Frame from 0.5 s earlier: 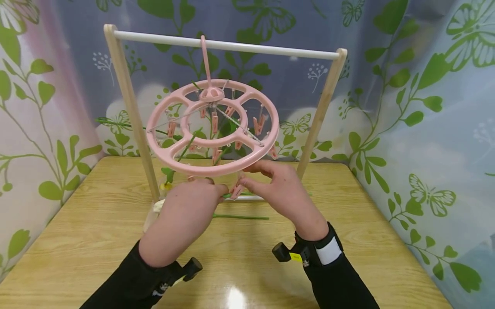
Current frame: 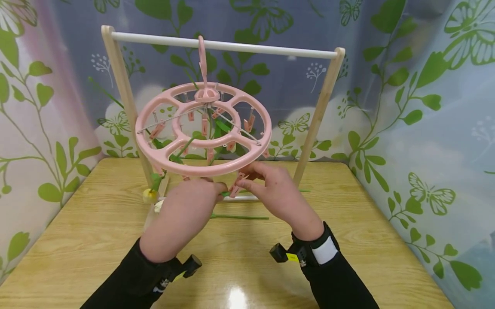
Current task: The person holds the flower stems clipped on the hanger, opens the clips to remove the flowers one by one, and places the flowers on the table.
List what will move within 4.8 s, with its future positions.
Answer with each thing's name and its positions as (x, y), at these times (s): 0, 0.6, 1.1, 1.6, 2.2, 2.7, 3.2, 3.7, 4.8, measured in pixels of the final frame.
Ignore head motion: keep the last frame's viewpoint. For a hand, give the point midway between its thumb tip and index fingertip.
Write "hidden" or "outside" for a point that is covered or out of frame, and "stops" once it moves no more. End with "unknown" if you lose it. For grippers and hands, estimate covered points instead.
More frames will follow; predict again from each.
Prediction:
white artificial tulip: (223, 195) (222, 195) (222, 197) (221, 202) (218, 217) (217, 215) (217, 211) (215, 209) (215, 207)
left hand: (226, 197) (226, 198) (224, 200) (224, 206) (220, 219) (219, 218) (218, 211) (219, 211) (215, 207)
right hand: (237, 179) (237, 179) (240, 177) (244, 176) (238, 175) (244, 203) stops

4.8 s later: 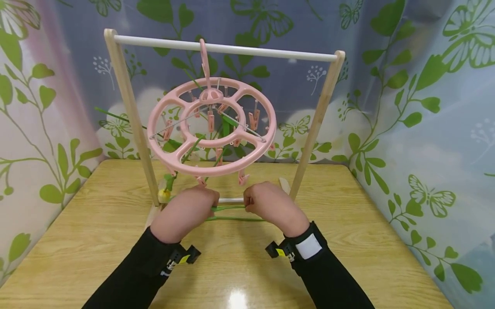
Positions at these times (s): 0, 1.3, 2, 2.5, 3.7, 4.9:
white artificial tulip: (216, 209) (220, 215) (223, 217) (223, 218) stops

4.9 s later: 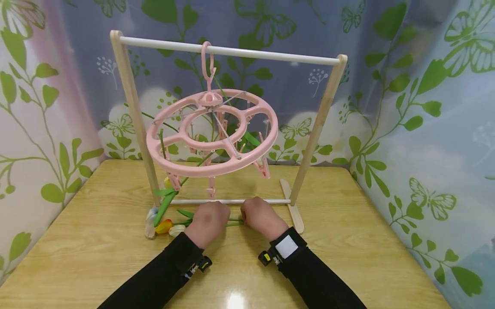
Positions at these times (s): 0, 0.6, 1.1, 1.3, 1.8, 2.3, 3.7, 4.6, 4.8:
left hand: (217, 209) (221, 215) (227, 219) (232, 228) (233, 245) (223, 239) (195, 176) (209, 167) (209, 168)
right hand: (249, 215) (241, 213) (263, 189) (261, 177) (241, 172) (234, 169) (250, 163) (243, 165) (242, 164)

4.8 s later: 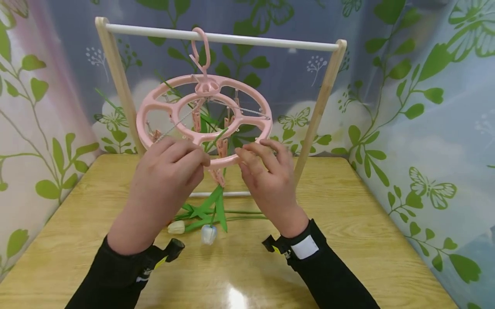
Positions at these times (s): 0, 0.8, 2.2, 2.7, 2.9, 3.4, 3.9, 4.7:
pale blue artificial tulip: (219, 186) (219, 186) (199, 194) (203, 190) (205, 189) (210, 185) (210, 187) (211, 195)
left hand: (205, 161) (208, 201) (207, 198) unknown
right hand: (240, 157) (242, 158) (231, 169) (226, 168) (228, 168) (230, 168) stops

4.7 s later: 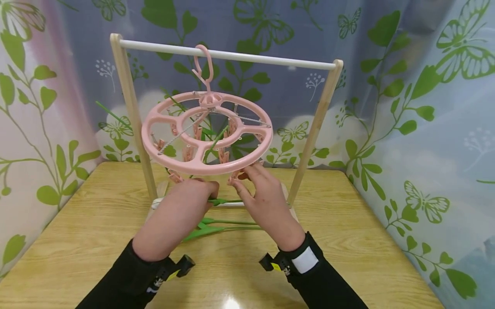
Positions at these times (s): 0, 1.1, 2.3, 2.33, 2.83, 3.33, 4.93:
pale blue artificial tulip: (215, 202) (207, 190) (212, 193) (212, 193) (213, 195) (213, 197) (214, 200)
left hand: (217, 203) (205, 191) (205, 185) (205, 185) (208, 188) (195, 171) (201, 167)
right hand: (232, 174) (237, 191) (237, 191) (236, 191) (237, 192) (237, 193) (237, 196)

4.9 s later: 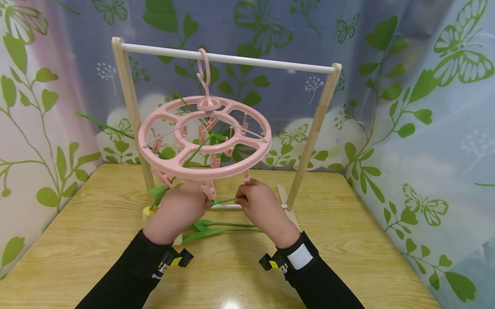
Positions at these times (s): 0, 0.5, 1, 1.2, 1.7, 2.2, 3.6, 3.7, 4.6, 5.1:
pale blue artificial tulip: (213, 203) (213, 205) (213, 209) (212, 210) (212, 215) (212, 220) (214, 226) stops
right hand: (236, 198) (236, 200) (234, 205) (233, 206) (232, 209) (232, 213) (234, 225) (235, 224) (236, 225) (237, 215)

